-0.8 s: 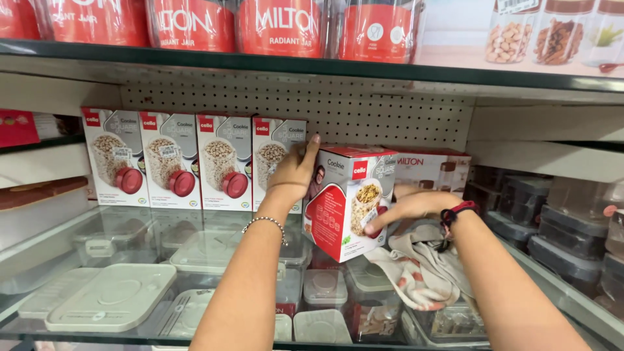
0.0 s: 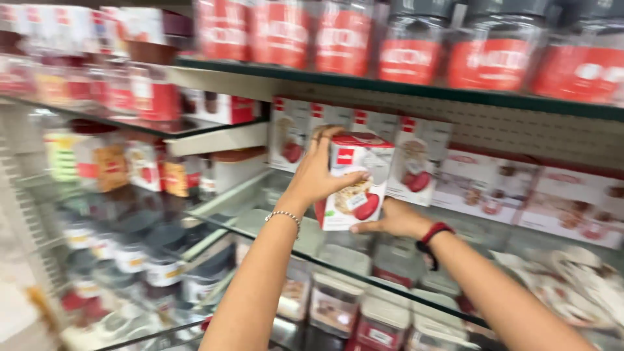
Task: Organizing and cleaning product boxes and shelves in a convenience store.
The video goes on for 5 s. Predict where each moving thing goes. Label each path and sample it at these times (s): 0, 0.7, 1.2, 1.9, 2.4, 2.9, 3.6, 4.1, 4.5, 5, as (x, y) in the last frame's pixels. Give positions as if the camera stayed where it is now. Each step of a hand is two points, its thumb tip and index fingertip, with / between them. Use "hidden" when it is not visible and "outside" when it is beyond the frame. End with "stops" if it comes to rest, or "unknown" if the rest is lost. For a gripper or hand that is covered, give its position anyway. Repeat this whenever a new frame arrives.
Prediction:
red and white Cello square cookie jar box: (355, 182) (275, 150) (280, 148) stops
off-white cleaning cloth with red marks: (565, 285) (565, 285) (565, 285) (565, 285) (535, 276) (342, 253) outside outside (393, 194) (594, 150)
Cello jar box with breadsticks picture: hidden hidden hidden hidden hidden hidden hidden hidden (319, 273) (504, 230)
left hand: (364, 177)/(341, 128) (262, 191)/(260, 172) (269, 200)/(265, 188) (425, 268)/(400, 238) outside/(583, 307) outside/(335, 303) unknown
right hand: (355, 235)/(355, 202) (288, 189)/(276, 175) (290, 202)/(284, 189) (465, 237)/(464, 222) (604, 319)/outside (352, 312)/(361, 274) unknown

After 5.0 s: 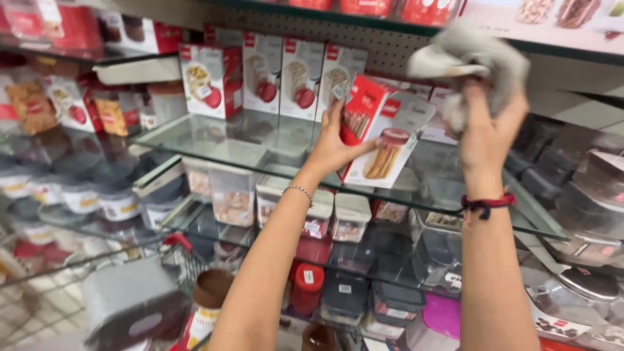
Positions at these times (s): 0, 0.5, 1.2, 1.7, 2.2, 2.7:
off-white cleaning cloth with red marks: (470, 66) (366, 73) (376, 88) (385, 75) (369, 68) (384, 97)
Cello jar box with breadsticks picture: (384, 134) (389, 133) (387, 137) (376, 122) (374, 122) (360, 122)
left hand: (377, 144)/(337, 96) (381, 160)/(355, 113) (375, 159)/(355, 119) (351, 124)/(331, 101) (372, 152)/(338, 104) (369, 150)/(329, 93)
right hand: (484, 78)/(493, 65) (376, 72)/(377, 66) (394, 90)/(390, 83) (389, 74)/(396, 64) (384, 62)/(388, 71) (379, 122)/(388, 93)

